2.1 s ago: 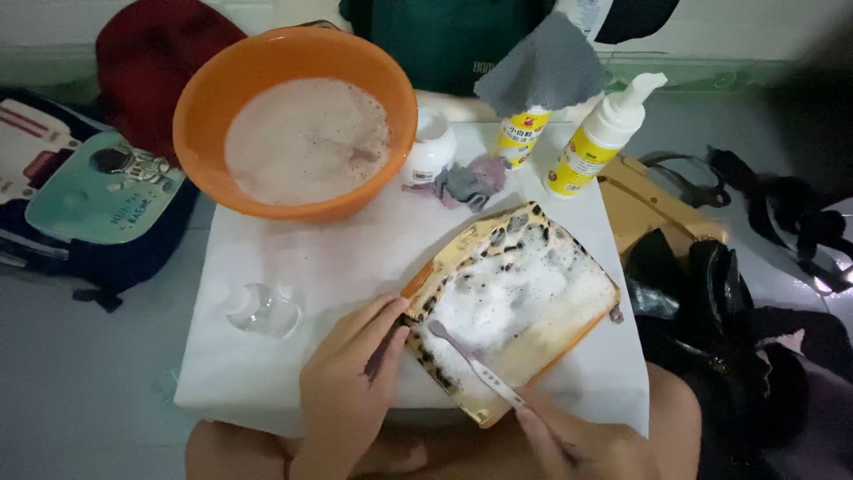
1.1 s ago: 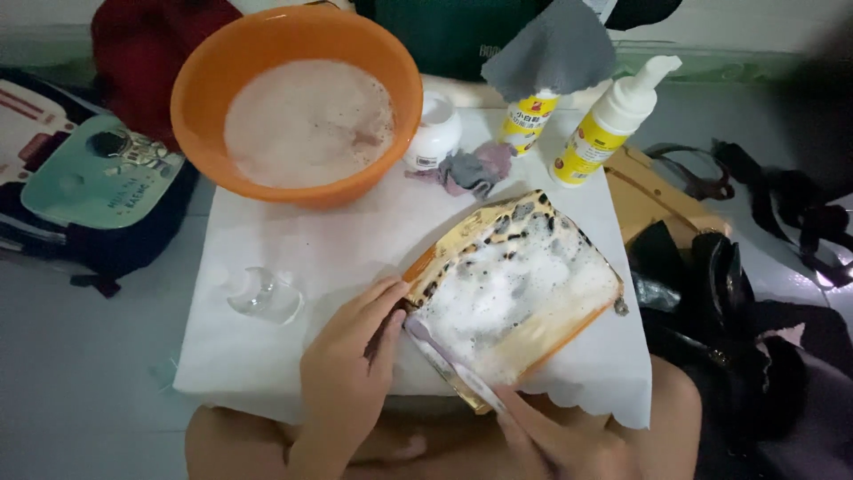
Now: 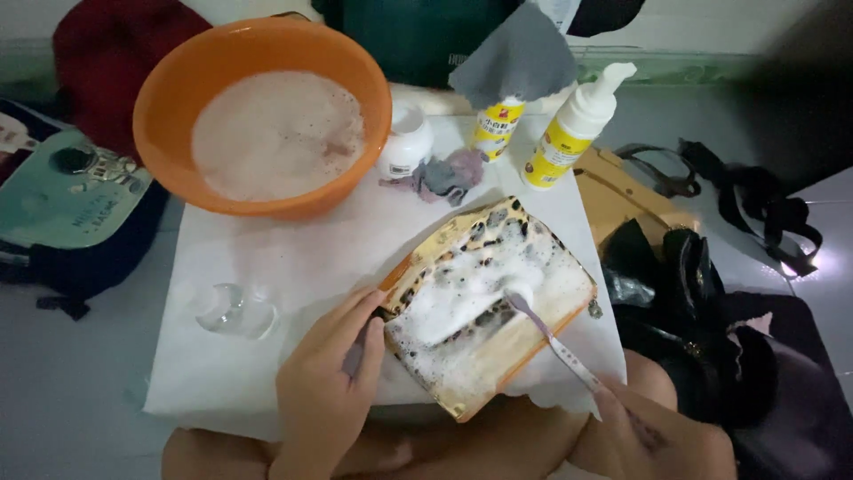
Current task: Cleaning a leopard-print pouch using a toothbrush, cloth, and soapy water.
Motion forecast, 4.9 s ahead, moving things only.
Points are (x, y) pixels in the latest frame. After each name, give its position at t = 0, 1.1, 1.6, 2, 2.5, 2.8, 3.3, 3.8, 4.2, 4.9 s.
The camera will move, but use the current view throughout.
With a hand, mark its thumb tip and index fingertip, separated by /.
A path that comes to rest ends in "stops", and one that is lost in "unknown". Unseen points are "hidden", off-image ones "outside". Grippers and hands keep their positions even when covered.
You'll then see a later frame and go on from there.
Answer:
purple and white toothbrush: (560, 349) (546, 304) (583, 294) (555, 263) (532, 282) (539, 329) (571, 342) (557, 370) (460, 181) (335, 77)
left hand: (378, 329)/(378, 297) (394, 330)/(381, 298) (394, 332)/(381, 298) (393, 331)/(380, 301) (400, 336)/(382, 297) (399, 335)/(383, 297) (398, 333)/(382, 296) (400, 332)/(384, 295) (405, 328)/(390, 294) (396, 326)/(379, 291)
right hand: (606, 410)/(608, 392) (566, 350)/(565, 337) (622, 359)/(620, 346) (579, 315)/(587, 297) (573, 339)/(573, 316) (585, 378)/(573, 349) (628, 406)/(627, 392) (627, 447)/(614, 403) (539, 223)/(541, 208) (328, 53)/(350, 21)

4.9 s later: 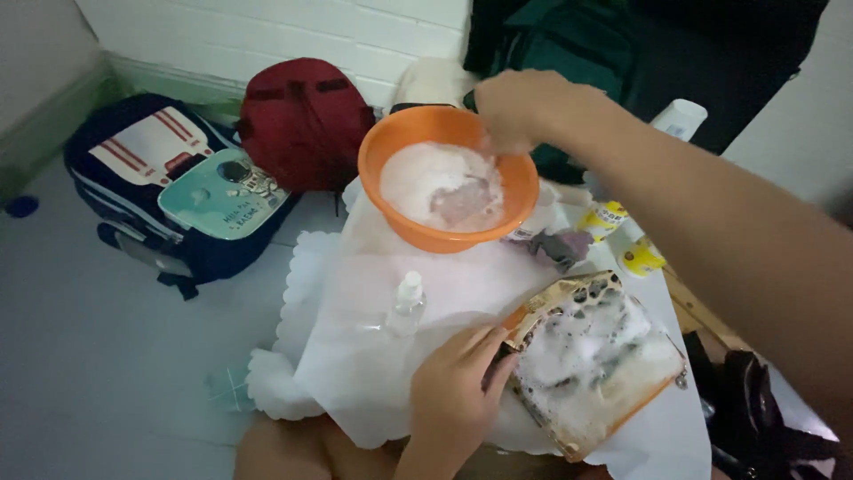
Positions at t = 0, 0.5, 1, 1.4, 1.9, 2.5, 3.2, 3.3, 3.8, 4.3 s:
purple and white toothbrush: (490, 167) (502, 163) (503, 172) (499, 164) (491, 175) (477, 169) (524, 158) (526, 162) (524, 172) (558, 207)
right hand: (494, 151)/(512, 134) (487, 161)/(500, 140) (496, 174)/(507, 155) (491, 160)/(510, 148) (484, 169)/(488, 149) (480, 154)/(492, 131) (542, 120)/(570, 129) (539, 124)/(571, 137) (533, 140)/(563, 153) (589, 201)/(599, 216)

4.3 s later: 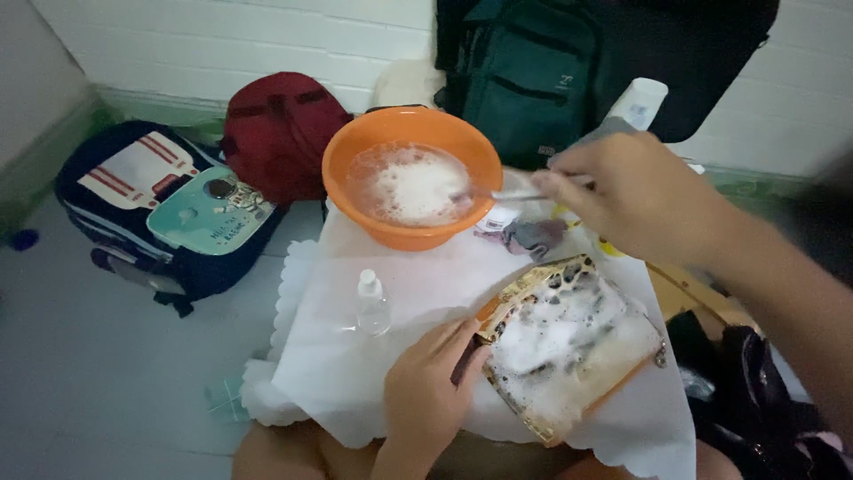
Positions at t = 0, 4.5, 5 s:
purple and white toothbrush: (517, 195) (367, 288) (367, 288)

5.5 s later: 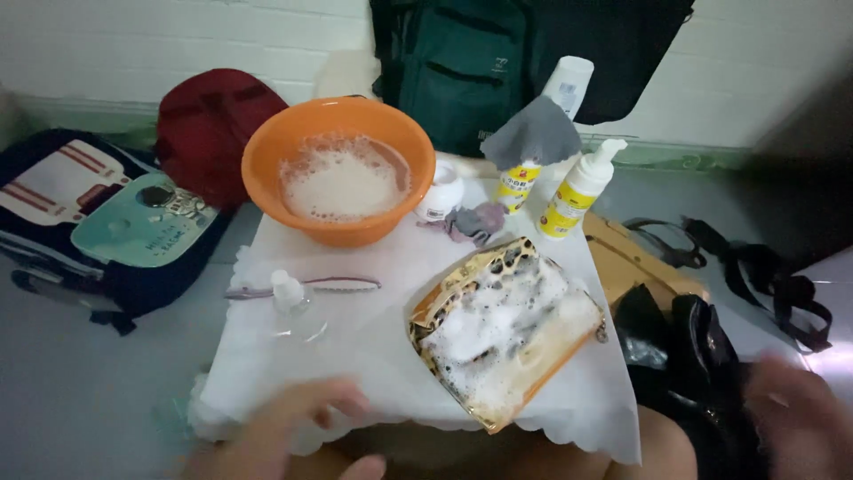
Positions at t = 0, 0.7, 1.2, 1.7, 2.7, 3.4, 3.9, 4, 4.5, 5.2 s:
purple and grey cloth: (472, 223) (474, 220) (494, 262) outside (504, 395) (462, 420) (458, 437) (467, 427) (495, 441) (504, 441)
left hand: (352, 407)/(344, 382) (417, 312)/(412, 275) (415, 329)/(412, 297) (525, 470)/(548, 465) (454, 402)/(464, 389) (473, 428)/(472, 383) (432, 390)/(436, 347) (450, 410)/(433, 338) (490, 453)/(476, 424) (501, 449)/(485, 425)

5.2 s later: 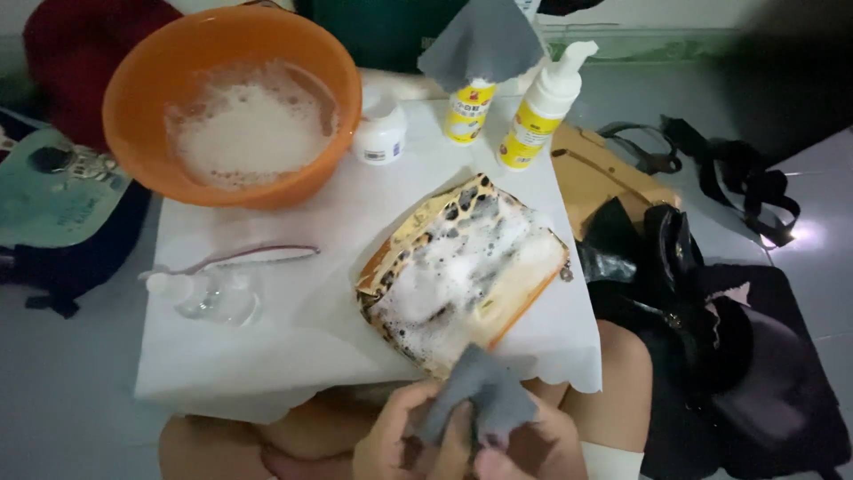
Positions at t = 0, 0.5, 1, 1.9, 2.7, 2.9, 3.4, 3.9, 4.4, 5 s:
purple and grey cloth: (476, 397) (614, 257) (544, 216) (485, 265) (448, 300) (447, 302) (442, 310) (450, 314) (457, 313) (460, 292)
left hand: (468, 419)/(450, 396) (434, 410)/(361, 336) (456, 405)/(357, 283) (460, 395)/(362, 287) (451, 366)/(363, 285) (402, 348)/(359, 285) (457, 365)/(355, 276) (463, 366)/(361, 277) (459, 367)/(360, 275) (454, 355)/(351, 273)
right hand: (483, 444)/(474, 406) (620, 272)/(620, 260) (556, 233)/(545, 205) (504, 277)/(487, 256) (466, 311)/(446, 295) (461, 310)/(442, 300) (459, 319)/(438, 318) (464, 317)/(443, 320) (464, 312)/(444, 304) (479, 287)/(457, 276)

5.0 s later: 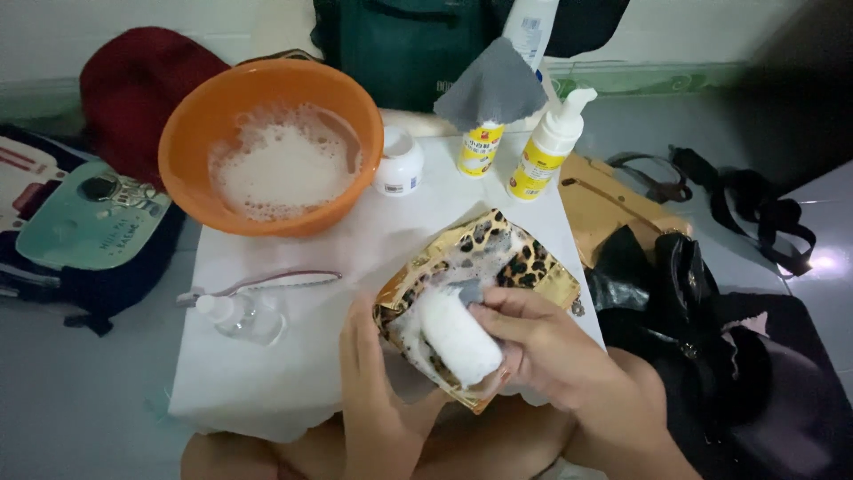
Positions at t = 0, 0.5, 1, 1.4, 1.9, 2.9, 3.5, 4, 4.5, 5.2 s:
purple and grey cloth: (469, 317) (486, 218) (308, 101) (315, 138) (293, 72) (283, 62) (299, 152) (268, 49) (308, 166) (281, 92)
leopard-print pouch with gold trim: (475, 301) (462, 309) (455, 305) (440, 307) (447, 304) (448, 303) (447, 314) (451, 299) (445, 313) (447, 303)
left hand: (463, 379)/(367, 299) (414, 390)/(367, 280) (414, 390)/(356, 279) (407, 384)/(354, 275) (409, 389)/(349, 282) (410, 384)/(354, 283) (416, 384)/(355, 282) (410, 384)/(354, 280) stops
right hand: (487, 313)/(466, 302) (500, 218)/(482, 206) (318, 99)/(315, 90) (331, 130)/(331, 130) (309, 57)/(300, 48) outside (340, 174)/(319, 170) outside/(283, 10) (339, 174)/(321, 171) (278, 18)/(273, 19)

